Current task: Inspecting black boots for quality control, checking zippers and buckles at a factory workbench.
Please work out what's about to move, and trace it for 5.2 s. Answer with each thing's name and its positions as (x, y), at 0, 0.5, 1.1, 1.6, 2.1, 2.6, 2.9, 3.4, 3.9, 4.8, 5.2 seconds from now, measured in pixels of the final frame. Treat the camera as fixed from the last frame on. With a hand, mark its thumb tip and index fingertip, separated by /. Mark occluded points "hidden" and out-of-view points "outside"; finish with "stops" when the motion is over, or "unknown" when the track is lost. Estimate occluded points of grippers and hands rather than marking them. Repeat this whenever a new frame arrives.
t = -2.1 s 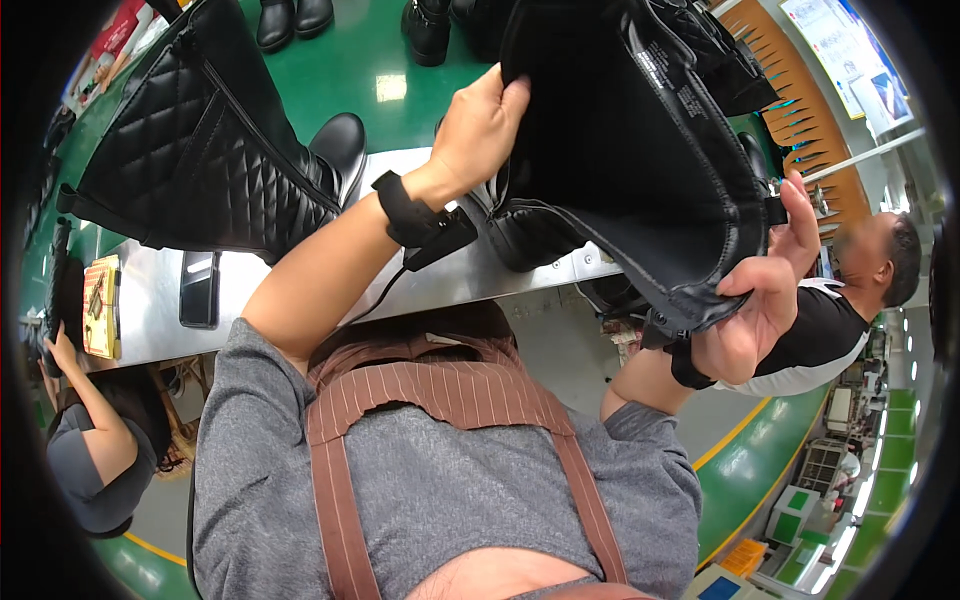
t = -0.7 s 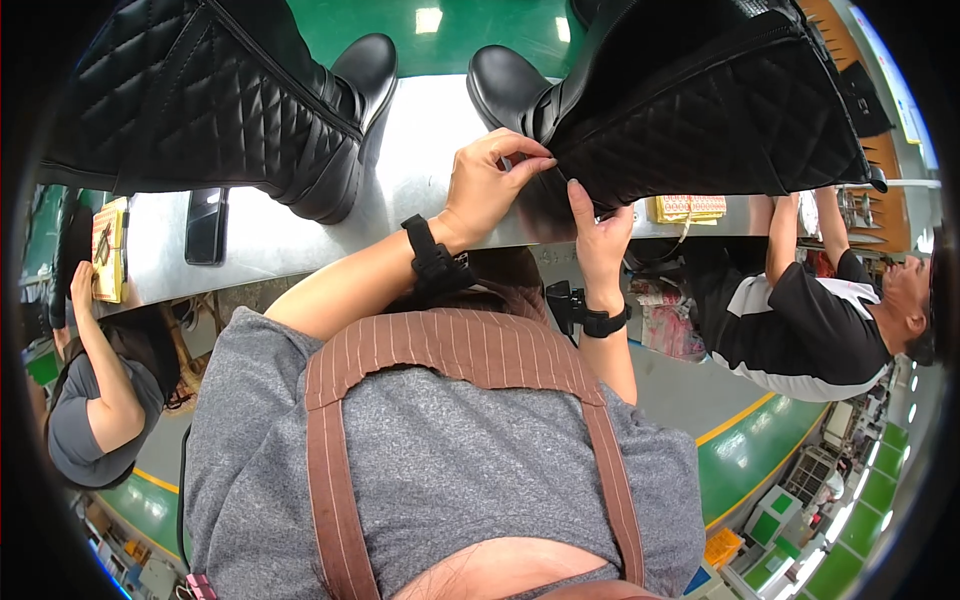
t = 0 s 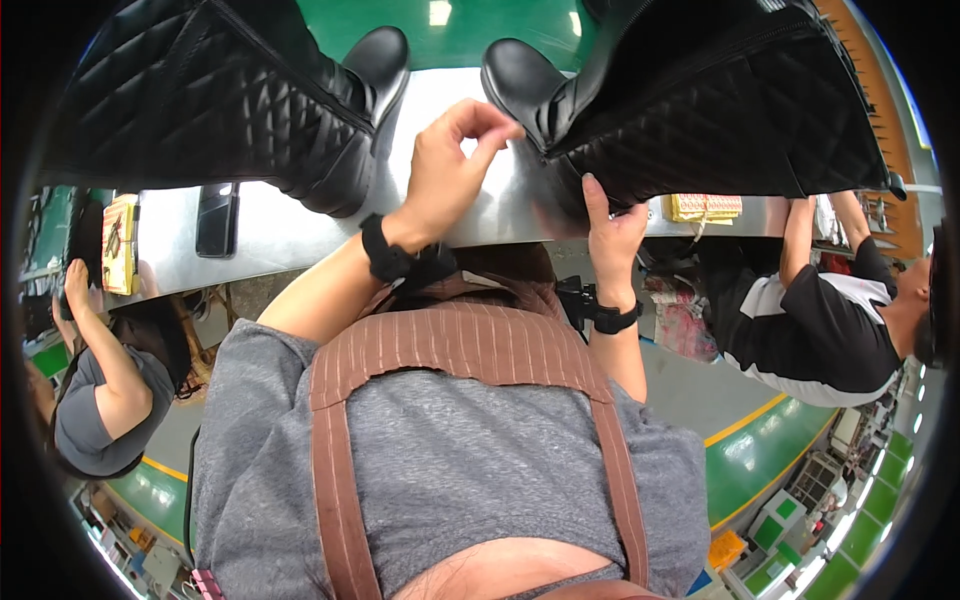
black quilted tall boot: (690, 112) (684, 107) (692, 121) (679, 120) (709, 114) (714, 97) (729, 88) (703, 99) (721, 112) (699, 121) (674, 101)
left hand: (514, 135)/(508, 130) (498, 29)/outside (569, 186)/(558, 164) (555, 173)/(540, 153) (579, 157)/(567, 184) (631, 52)/(639, 97) (629, 54)/outside outside (726, 66)/(686, 62) (792, 49)/(769, 106) (508, 219)/(498, 215)
right hand: (588, 181)/(612, 166) (616, 181)/(629, 173) (616, 180)/(630, 175) (592, 185)/(627, 164) (580, 192)/(604, 170) (556, 193)/(604, 158) (619, 201)/(697, 166) (787, 47)/(812, 56) (786, 47)/(794, 18) (591, 179)/(609, 151) (569, 205)/(580, 161)

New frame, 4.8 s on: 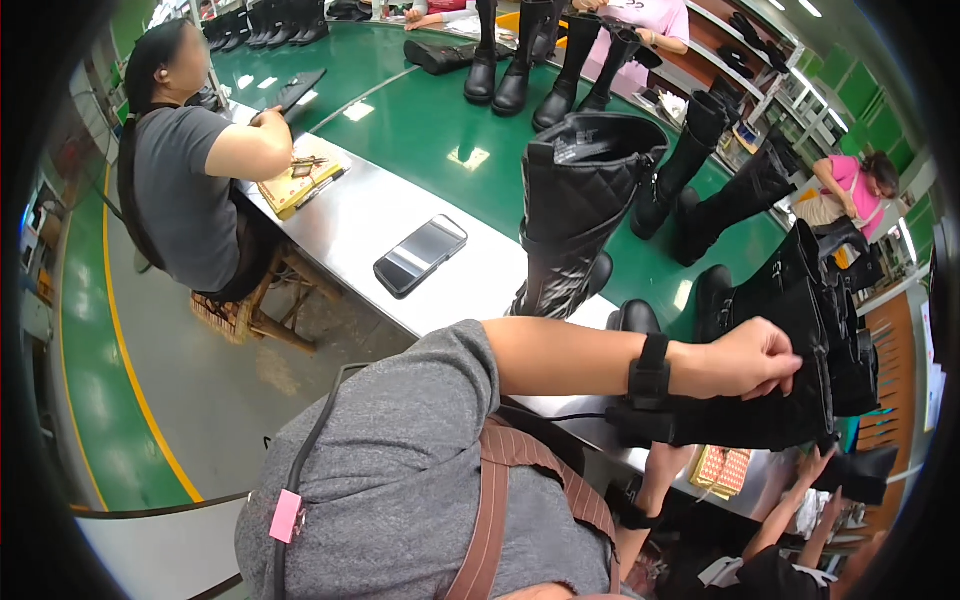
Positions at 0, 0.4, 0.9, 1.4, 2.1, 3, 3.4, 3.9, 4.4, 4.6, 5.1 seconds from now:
black quilted tall boot: (573, 217) (573, 217) (520, 217) (558, 258) (560, 274) (433, 214) (626, 217) (632, 242) (633, 226) (717, 340) (710, 372)
black quilted tall boot: (742, 397) (733, 384) (716, 382) (700, 379) (697, 385) (549, 296) (528, 254) (540, 266) (535, 239) (672, 259) (664, 264)
left hand: (800, 364)/(779, 392) (649, 404)/(638, 402) (540, 343)/(542, 310) (575, 304)/(598, 308) (562, 315)/(589, 321) (548, 347)/(558, 330) (531, 338)/(546, 323) (545, 341)/(559, 327) (552, 354)/(565, 320) (579, 360)/(592, 278) (604, 334)/(609, 289)
right hand: (657, 417)/(675, 404) (641, 425)/(659, 402) (616, 417)/(635, 398) (674, 407)/(659, 372) (658, 408)/(643, 373) (585, 377)/(636, 341) (643, 326)/(674, 302) (660, 325)/(666, 306) (660, 319)/(630, 302) (647, 336)/(627, 319) (625, 356)/(606, 339)

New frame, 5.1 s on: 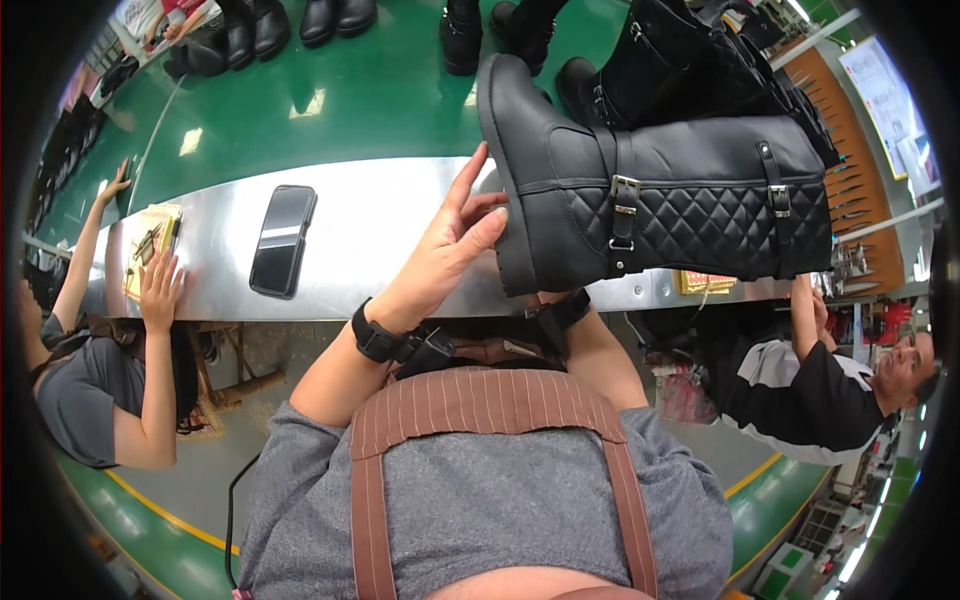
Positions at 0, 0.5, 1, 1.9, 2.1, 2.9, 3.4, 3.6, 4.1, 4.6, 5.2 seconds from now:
black quilted tall boot: (653, 195) (636, 209) (603, 213) (595, 186) (594, 177) (612, 192) (628, 203) (634, 203) (637, 205) (491, 116) (511, 154)
black quilted tall boot: (543, 95) (538, 103) (507, 128) (661, 270) (661, 270) (661, 270) (661, 270) (661, 270) (661, 270) (661, 270) (581, 204)
small round red sticker: hidden hidden hidden hidden hidden hidden (715, 195) (673, 170) (664, 163) (453, 75) (472, 137)
left hand: (501, 217)/(483, 158) (463, 236)/(442, 170) (432, 199)/(440, 178) (446, 181)/(458, 171) (448, 181)/(457, 169) (486, 184)/(459, 170) (529, 186)/(477, 167) (541, 185)/(494, 162) (534, 192)/(489, 166) (391, 176)/(444, 166) (400, 201)/(426, 192)
right hand: (545, 215)/(515, 207) (534, 226)/(511, 212) (513, 244)/(494, 224) (696, 219)/(698, 215) (691, 215)/(692, 211) (728, 205)/(732, 199) (738, 194)/(746, 192) (682, 169)/(692, 173) (689, 172)/(704, 171) (631, 262)/(610, 269) (492, 244)/(505, 215)

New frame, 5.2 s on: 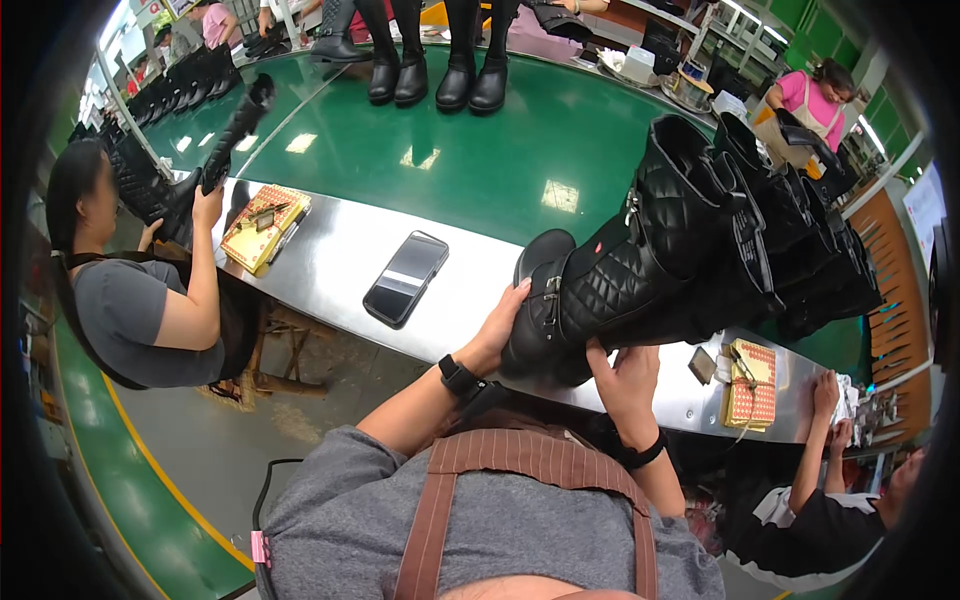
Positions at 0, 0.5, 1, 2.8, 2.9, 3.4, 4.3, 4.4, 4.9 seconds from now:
black quilted tall boot: (622, 270) (499, 228) (495, 207) (537, 84) stops
black quilted tall boot: (682, 318) (677, 278) (597, 246) (622, 87) stops
left hand: (527, 281)/(546, 282) (518, 355)/(468, 264) (589, 362)/(563, 282) (626, 161)/(625, 163) (625, 223)/(625, 231) (575, 262)/(579, 275) (556, 230)/(597, 259) (558, 230)/(597, 259) (552, 235)/(582, 266)
right hand: (599, 337)/(614, 318) (595, 335)/(603, 327) (542, 355)/(557, 329) (642, 309)/(644, 314) (643, 303)/(644, 307) (655, 297)/(654, 300) (685, 294)/(657, 287) (684, 294)/(658, 290) (593, 314)/(585, 331)

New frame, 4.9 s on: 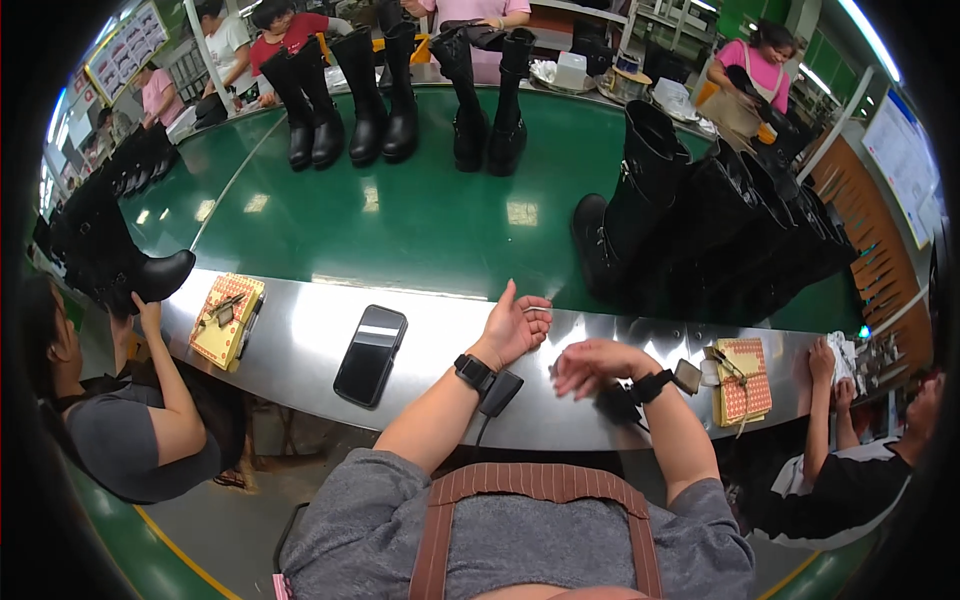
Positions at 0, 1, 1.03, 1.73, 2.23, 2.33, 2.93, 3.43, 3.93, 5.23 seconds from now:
black quilted tall boot: (630, 202) (622, 203) (621, 200) (581, 257) (497, 268) (478, 268) (460, 263) (436, 261) (473, 270) (489, 288)
black quilted tall boot: (682, 240) (665, 233) (664, 232) (694, 328) (701, 321) (704, 327) (728, 349) stops
left hand: (509, 278)/(546, 303) (541, 294)/(547, 306) (543, 294)/(550, 306) (597, 366)/(573, 300) (529, 340)/(529, 320) (517, 346)/(517, 328) (524, 393)/(499, 348) (515, 374)/(506, 344) (468, 414)/(309, 285) (506, 398)/(479, 352)
right hand: (565, 352)/(560, 369) (648, 180)/(684, 142) (651, 170)/(689, 145) (730, 427)/(806, 378) (623, 365)/(639, 350) (650, 362)/(658, 351) (623, 402)/(637, 394) (527, 355)/(529, 379) (528, 374)/(535, 397) (621, 299)/(597, 345)

